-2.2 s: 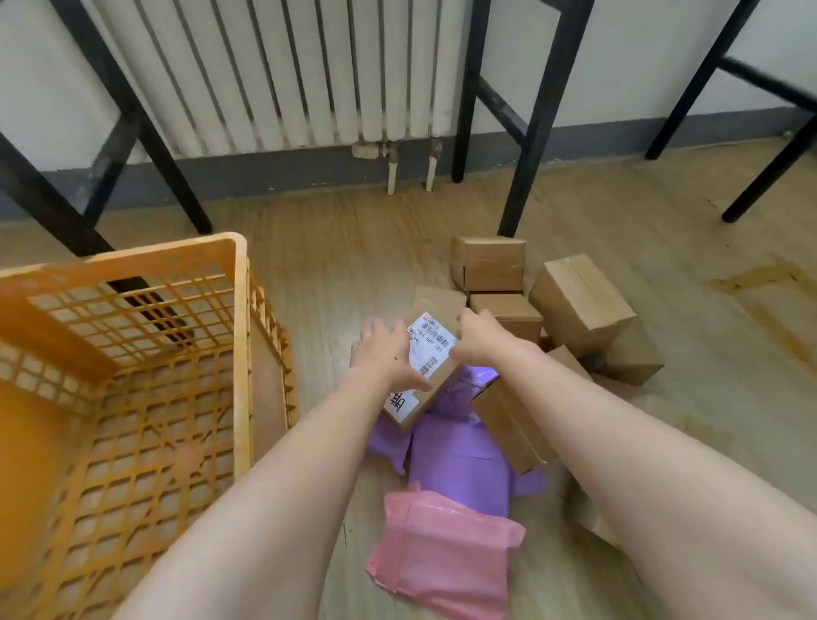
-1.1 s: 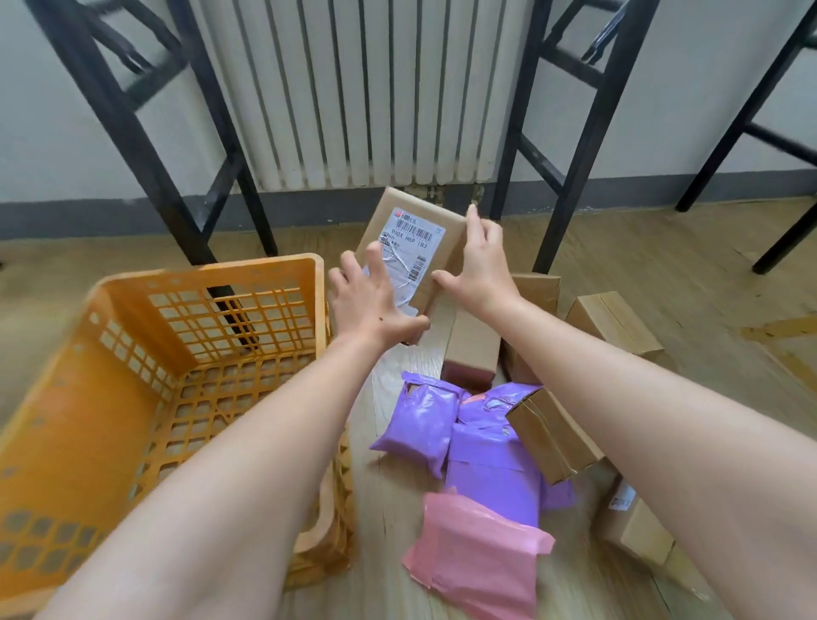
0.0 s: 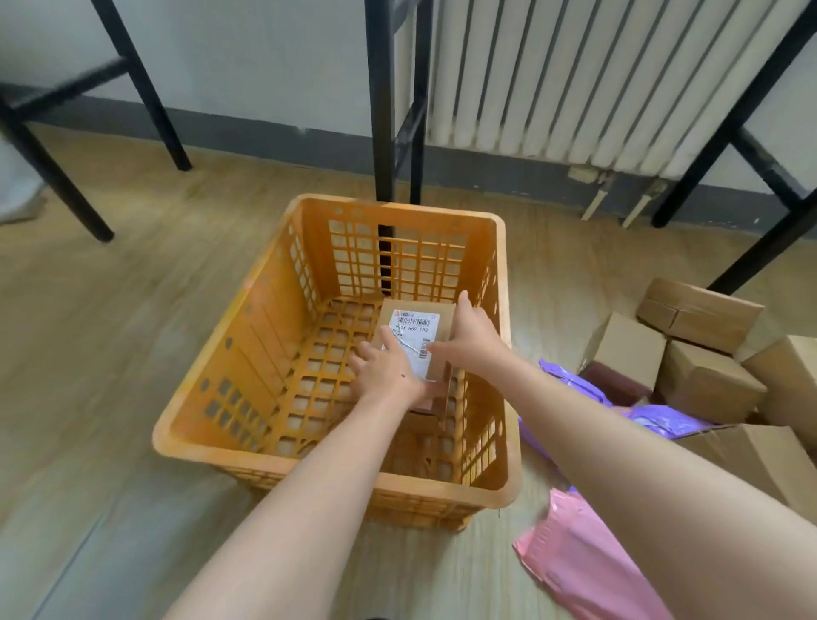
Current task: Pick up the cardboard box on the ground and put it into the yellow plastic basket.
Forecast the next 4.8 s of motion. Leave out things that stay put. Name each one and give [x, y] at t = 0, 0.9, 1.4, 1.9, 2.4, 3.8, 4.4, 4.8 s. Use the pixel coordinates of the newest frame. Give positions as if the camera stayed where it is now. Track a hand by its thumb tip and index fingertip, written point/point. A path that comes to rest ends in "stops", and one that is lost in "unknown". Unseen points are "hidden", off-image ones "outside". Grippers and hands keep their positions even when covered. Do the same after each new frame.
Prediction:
flat cardboard box with white label: [414, 345] [433, 317] [422, 318] [446, 312] [442, 334] stops
small taped cardboard box: [785, 384] [785, 384] [785, 384] [785, 384] [785, 384] [766, 340] [655, 240] [530, 233]
left hand: [446, 385]/[380, 330] [440, 331]/[405, 317] [453, 334]/[405, 319] [465, 325]/[431, 303] [496, 217]/[487, 212] [778, 332]/[779, 335] [766, 151]/[692, 207] [549, 184]/[525, 213]
right hand: [425, 346]/[468, 285] [418, 299]/[420, 261] [441, 288]/[432, 258] [507, 251]/[491, 227] [584, 273]/[573, 248] outside outside [670, 260]/[650, 214]

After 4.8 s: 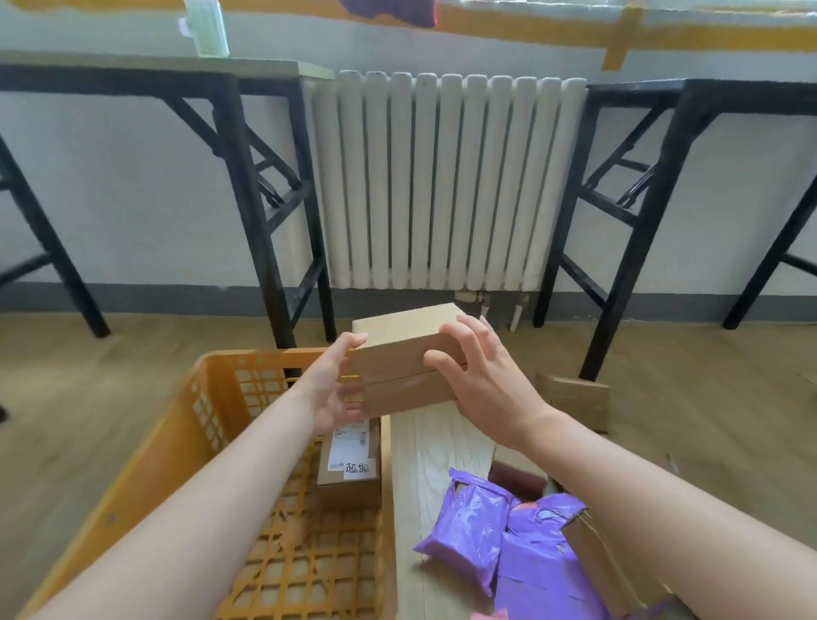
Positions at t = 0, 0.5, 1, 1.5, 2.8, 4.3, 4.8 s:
small taped cardboard box: [408, 358] [296, 360] [282, 395] [281, 439] [355, 422] stops
medium taped cardboard box: [613, 562] [613, 562] [613, 562] [613, 562] [613, 562] [583, 460] [450, 350]
left hand: [371, 337]/[370, 354] [224, 353]/[267, 370] [204, 385]/[249, 405] [254, 406]/[255, 429] [335, 405]/[321, 391] [594, 490]/[551, 416] [416, 340]/[409, 346]
right hand: [469, 378]/[436, 351] [298, 393]/[319, 346] [285, 434]/[307, 366] [300, 457]/[286, 401] [436, 387]/[421, 351] [578, 409]/[576, 392] [504, 335]/[505, 326]

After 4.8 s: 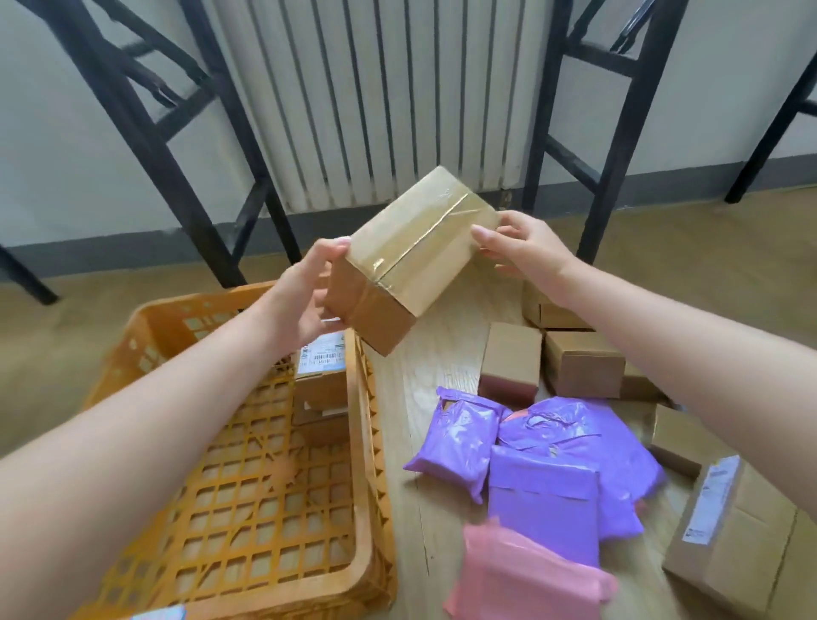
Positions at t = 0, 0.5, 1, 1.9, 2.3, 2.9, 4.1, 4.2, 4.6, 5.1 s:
medium taped cardboard box: [411, 258] [254, 294] [206, 333] [202, 389] [199, 374] [206, 386] [258, 394] [257, 392] [264, 398] [264, 398]
left hand: [357, 249]/[357, 260] [155, 274]/[206, 305] [118, 315]/[161, 341] [149, 370]/[126, 370] [109, 340]/[108, 350] [184, 379]/[153, 377] [245, 434]/[225, 407] [244, 435]/[220, 408] [271, 321]/[251, 298] [451, 323]/[436, 273]
right hand: [472, 229]/[475, 220] [295, 278]/[332, 217] [212, 344]/[246, 250] [247, 429]/[196, 324] [240, 424]/[208, 312] [199, 422]/[242, 355] [251, 398]/[251, 347] [260, 385]/[248, 333] [320, 344]/[306, 302] [496, 339]/[491, 296]

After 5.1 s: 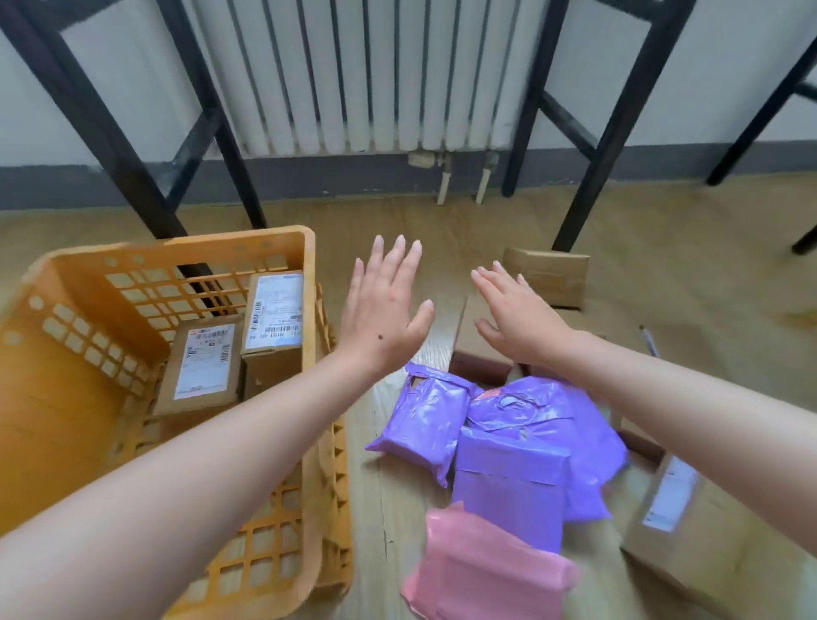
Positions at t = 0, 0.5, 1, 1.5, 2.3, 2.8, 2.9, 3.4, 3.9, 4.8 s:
oblong taped cardboard box: [546, 276] [546, 276] [546, 276] [541, 274] [534, 270] [535, 273] [534, 274] [513, 246] [426, 222] [115, 253]
left hand: [429, 297]/[415, 237] [503, 341]/[488, 283] [506, 306]/[493, 257] [490, 309]/[478, 256] [466, 330]/[461, 277] [458, 344]/[455, 296] [457, 341]/[452, 293] [461, 323]/[455, 276] [403, 245]/[378, 235] [75, 288]/outside
right hand: [478, 316]/[475, 267] [527, 300]/[579, 260] [513, 281]/[575, 245] [516, 274]/[576, 239] [528, 276]/[587, 243] [519, 291]/[566, 256] [520, 291]/[559, 262] [507, 274]/[539, 239] [442, 244]/[475, 217] [92, 268]/[156, 251]

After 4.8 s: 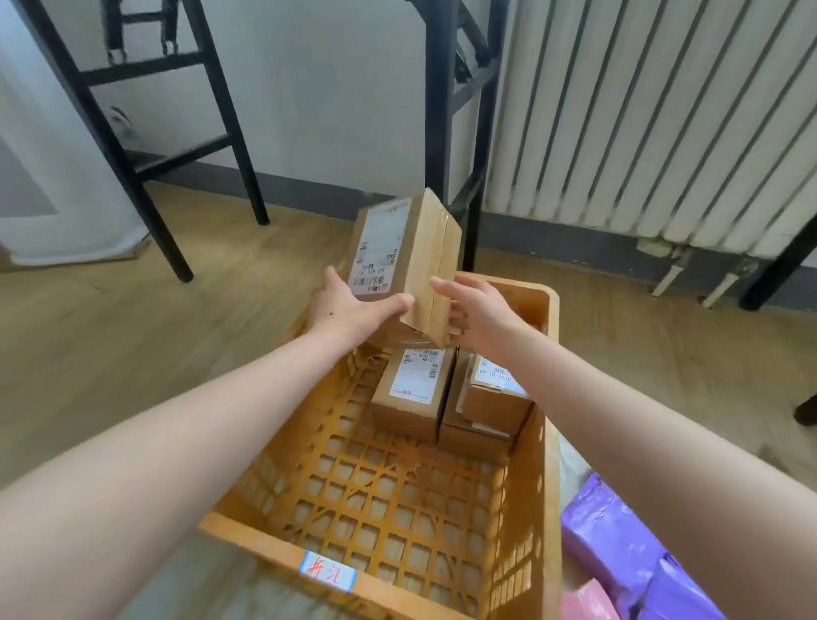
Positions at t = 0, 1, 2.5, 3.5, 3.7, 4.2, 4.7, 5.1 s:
oblong taped cardboard box: [403, 268] [452, 476] [462, 514] [472, 492] [472, 493] [471, 504] stops
left hand: [410, 294]/[336, 261] [396, 507]/[433, 412] [416, 543]/[427, 500] [446, 530]/[420, 486] [454, 521]/[430, 491] [566, 328]/[542, 284] [738, 465]/[750, 393] [749, 519]/[778, 462]
right hand: [424, 283]/[447, 279] [447, 333]/[459, 296] [497, 363]/[482, 324] [517, 373]/[504, 338] [517, 372]/[505, 337] [596, 385]/[589, 336] [816, 522]/[802, 468] outside

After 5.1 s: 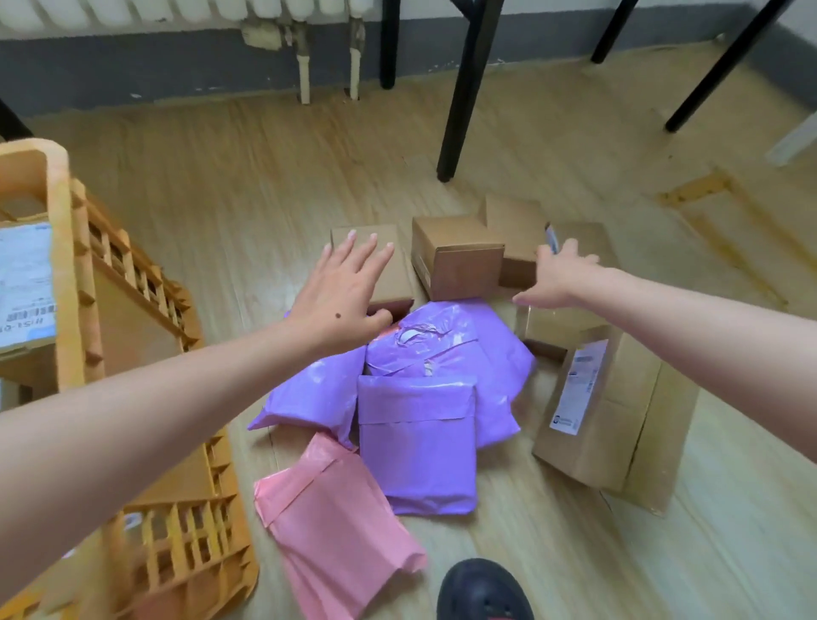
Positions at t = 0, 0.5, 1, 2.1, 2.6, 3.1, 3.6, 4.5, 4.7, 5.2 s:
large cardboard box with white and yellow label: [617, 415] [617, 415] [618, 501] [415, 239] outside outside outside outside outside outside
left hand: [384, 307]/[388, 238] [464, 325]/[476, 260] [422, 349]/[435, 290] [273, 148]/[328, 185] outside outside outside outside outside outside
right hand: [516, 299]/[545, 254] [607, 358]/[624, 349] [600, 394]/[646, 411] [520, 187]/[470, 197] [181, 58]/[152, 65] outside outside outside outside outside

